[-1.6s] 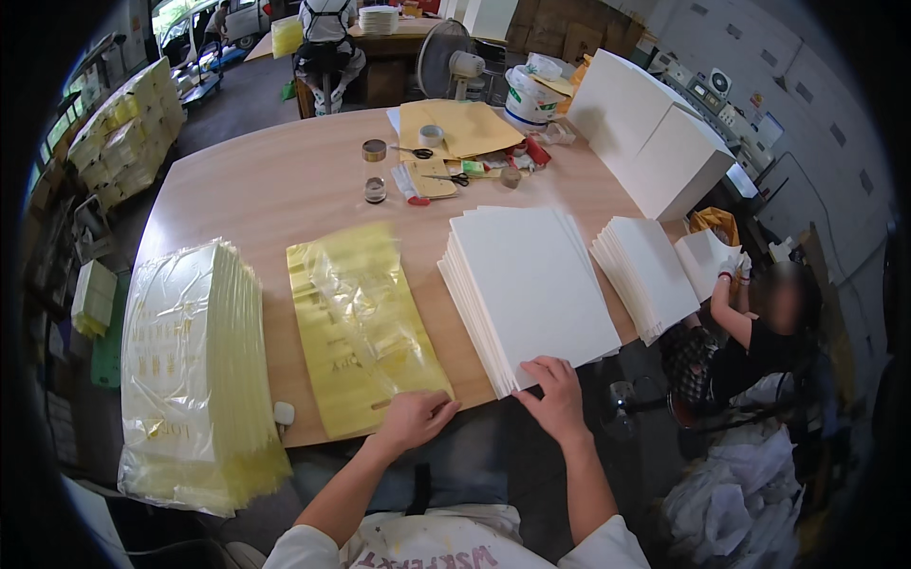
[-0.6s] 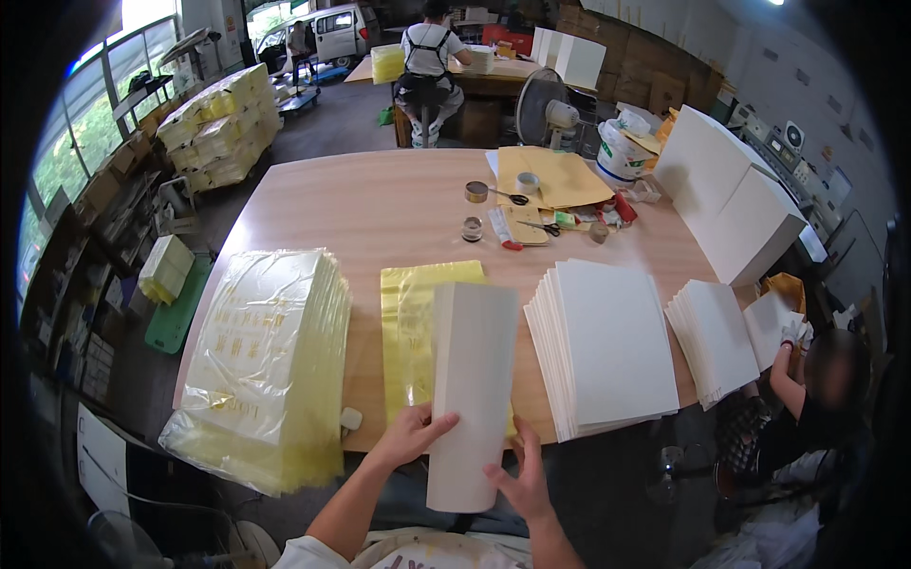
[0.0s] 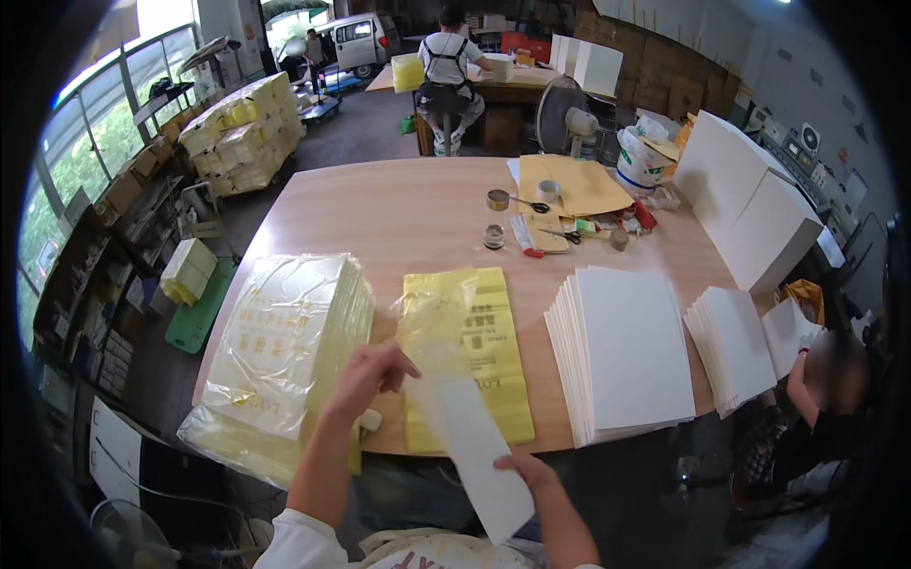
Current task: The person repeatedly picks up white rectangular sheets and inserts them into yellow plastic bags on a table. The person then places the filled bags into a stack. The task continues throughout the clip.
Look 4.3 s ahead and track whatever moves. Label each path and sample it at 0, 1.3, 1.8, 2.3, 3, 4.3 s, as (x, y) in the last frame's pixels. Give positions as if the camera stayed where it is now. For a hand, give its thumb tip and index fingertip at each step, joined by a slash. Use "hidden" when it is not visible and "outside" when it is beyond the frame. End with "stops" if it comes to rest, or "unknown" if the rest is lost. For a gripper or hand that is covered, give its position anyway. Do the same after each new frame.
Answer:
white rectangular sheet: (474, 445) (476, 449) (454, 424) (277, 332) (278, 341) (278, 341)
yellow translucent plastic bag: (443, 349) (476, 454) (452, 438) (273, 349) (273, 358) (273, 358)
yellow translucent plastic bag: (481, 358) (481, 358) (481, 358) (481, 358) (449, 354) (447, 367)
left hand: (394, 347)/(416, 373) (413, 508)/(404, 468) (374, 480)/(385, 459) (316, 435)/(286, 402) (479, 438)/(473, 427) (479, 394)/(488, 394)
right hand: (494, 466)/(477, 456) (524, 515)/(519, 500) (490, 470)/(475, 468) (299, 379)/(302, 398) (487, 484)/(486, 485) (517, 434)/(516, 423)

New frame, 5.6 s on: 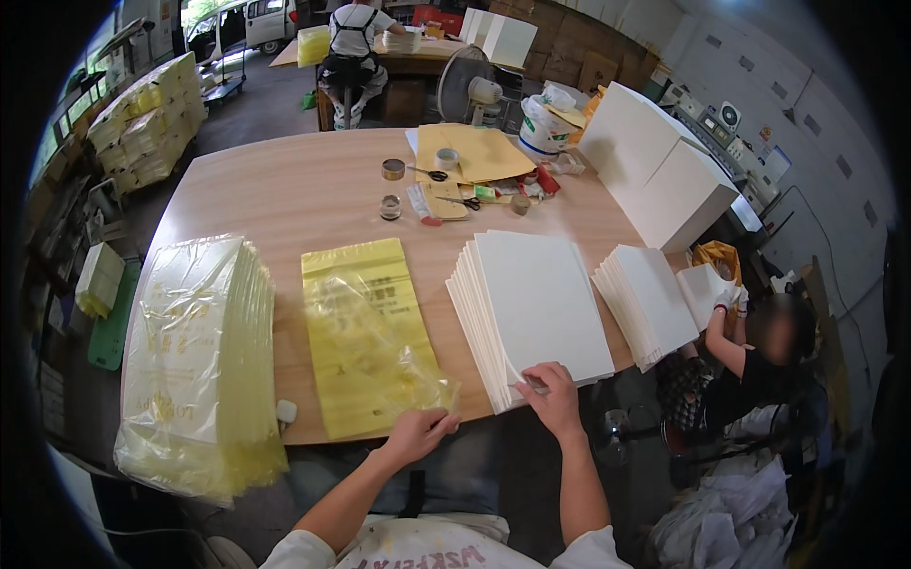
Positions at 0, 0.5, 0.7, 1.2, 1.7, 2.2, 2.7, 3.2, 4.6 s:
white rectangular sheet: (541, 306) (460, 408) (447, 390) (434, 401) (380, 395) (389, 401) (382, 412) (387, 421) (175, 339)
yellow translucent plastic bag: (377, 349) (334, 337) (334, 337) (334, 337) (322, 325) (368, 373) (383, 406) (395, 433) (171, 360)
left hand: (458, 417)/(452, 428) (434, 403)/(441, 397) (433, 416)/(419, 396) (409, 395)/(412, 397) (323, 358)/(331, 368) (411, 460)/(409, 462) (392, 456)/(395, 439) (373, 519)/(362, 490) (312, 415)/(308, 395)
right hand: (522, 386)/(531, 377) (563, 425)/(546, 430) (456, 433)/(471, 401) (456, 438)/(445, 419) (408, 439)/(393, 418) (429, 438)/(427, 427) (451, 447)/(447, 438) (481, 504)/(479, 486) (483, 462)/(479, 460)

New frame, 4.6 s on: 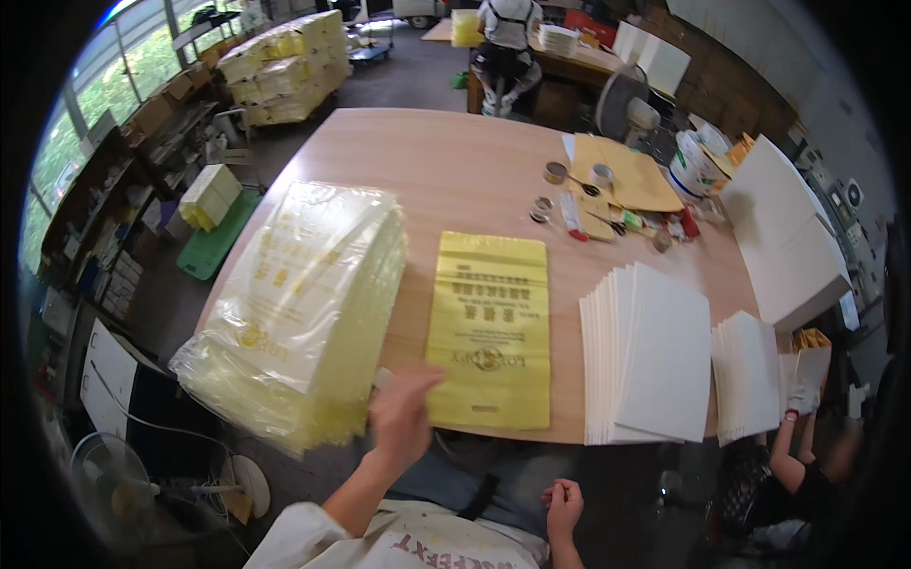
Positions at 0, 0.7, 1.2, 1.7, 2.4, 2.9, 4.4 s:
white rectangular sheet: (666, 351) (666, 351) (666, 351) (666, 351) (666, 351) (669, 350) (577, 422)
yellow translucent plastic bag: (490, 329) (499, 332) (500, 340) (503, 334) (544, 405) (525, 338) (479, 328)
left hand: (422, 394)/(425, 374) (484, 374)/(481, 380) (480, 346)/(485, 350) (465, 318)/(477, 327) (571, 525)/(581, 516) (552, 430)/(538, 430) (459, 329)/(483, 331)
right hand: (552, 482)/(548, 479) (488, 395)/(486, 397) (528, 392)/(527, 392) (545, 387)/(554, 383) (504, 371)/(501, 362) (610, 422)/(627, 413) (574, 470)/(561, 439)

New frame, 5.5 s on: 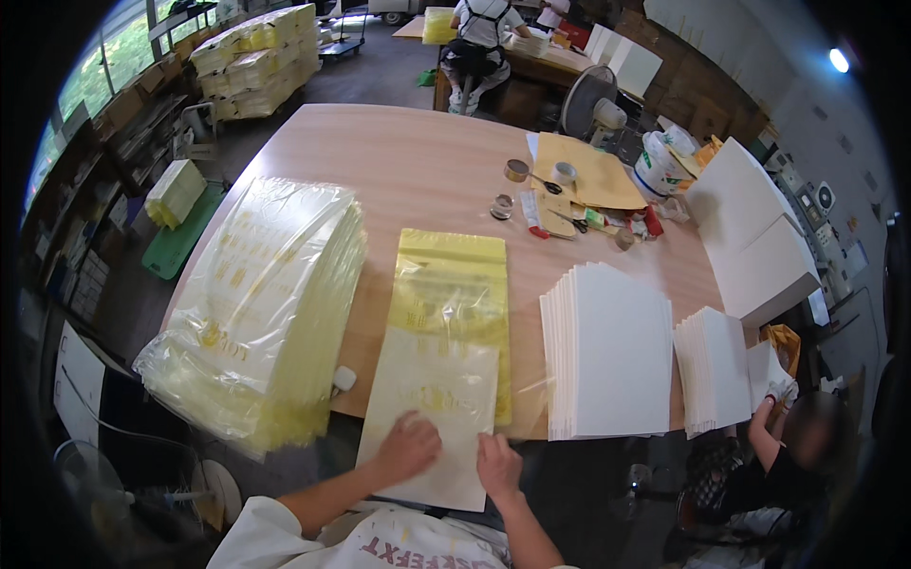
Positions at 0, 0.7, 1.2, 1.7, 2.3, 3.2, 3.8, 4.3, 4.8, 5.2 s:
white rectangular sheet: (433, 418) (438, 418) (244, 264) (257, 280) stops
yellow translucent plastic bag: (441, 367) (436, 434) (232, 292) (246, 300) stops
white rectangular sheet: (623, 351) (623, 351) (623, 351) (623, 351) (623, 351) (623, 351) (623, 351) (623, 351) (629, 354) (553, 417)
yellow translucent plastic bag: (446, 332) (446, 332) (446, 332) (449, 397) (470, 403) (483, 401) (490, 450) (486, 331) (496, 345) (445, 328)
left hand: (436, 452)/(435, 444) (370, 496)/(390, 462) (108, 423)/(95, 403) (282, 398)/(272, 371) (446, 383)/(449, 359) (463, 409)/(463, 416) (551, 538)/(557, 533) (500, 415)/(496, 407) (537, 429)/(532, 432) (516, 409)/(519, 410)
right hand: (481, 446)/(481, 436) (494, 501)/(491, 495) (287, 340)/(285, 354) (433, 438)/(431, 435) (502, 453)/(500, 447) (493, 439)/(497, 443) (454, 378)/(453, 371) (481, 441)/(479, 436) (589, 429)/(599, 422) (612, 466)/(603, 462)

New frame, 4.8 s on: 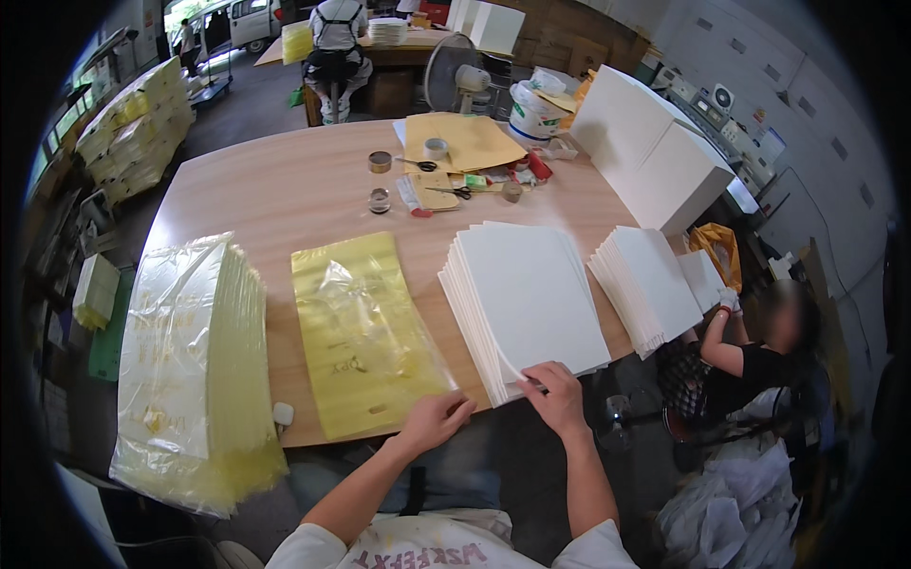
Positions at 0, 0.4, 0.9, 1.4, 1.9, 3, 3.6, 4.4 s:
white rectangular sheet: (534, 300) (479, 386) (381, 392) (392, 463) (372, 408) (384, 422) (159, 339) (166, 348)
yellow translucent plastic bag: (370, 337) (321, 337) (321, 337) (325, 331) (364, 372) (392, 438) (148, 359) (163, 370)
left hand: (472, 402)/(471, 406) (443, 390)/(451, 390) (393, 408)/(385, 407) (259, 324)/(292, 331) (397, 453)/(387, 466) (365, 513)/(371, 487) (212, 450)/(197, 425) (271, 438)/(265, 418)
right hand: (524, 385)/(531, 375) (566, 412)/(557, 411) (412, 447)/(433, 399) (467, 487)/(432, 460) (404, 448)/(391, 447) (477, 481)/(476, 475) (207, 375)/(214, 387) (464, 454)/(460, 455)

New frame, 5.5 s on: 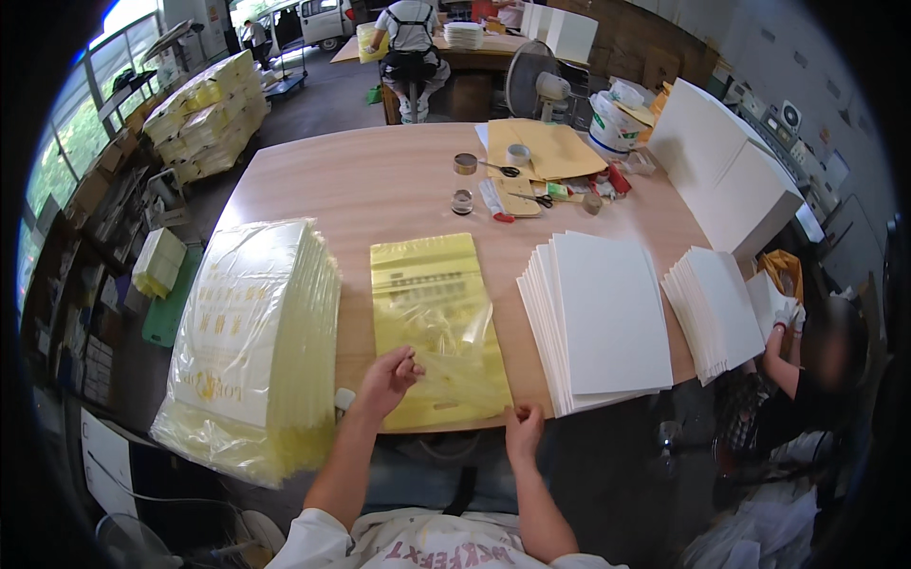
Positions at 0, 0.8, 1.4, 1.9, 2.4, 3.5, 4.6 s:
white rectangular sheet: (613, 313) (613, 313) (612, 310) (526, 404) (495, 395) (446, 409) (312, 327)
yellow translucent plastic bag: (444, 349) (474, 359) (461, 335) (436, 329) (436, 329) (445, 374) (299, 368)
left hand: (411, 351)/(421, 358) (485, 415)/(483, 403) (524, 392)/(526, 404) (482, 402)/(484, 391) (474, 405)/(476, 407) (474, 471)/(459, 467) (169, 474)/(163, 460)
right hand: (511, 408)/(515, 410) (476, 427)/(475, 416) (590, 382)/(596, 378) (579, 443)/(572, 434) (497, 442)/(495, 418) (504, 451)/(503, 438) (365, 381)/(358, 376)

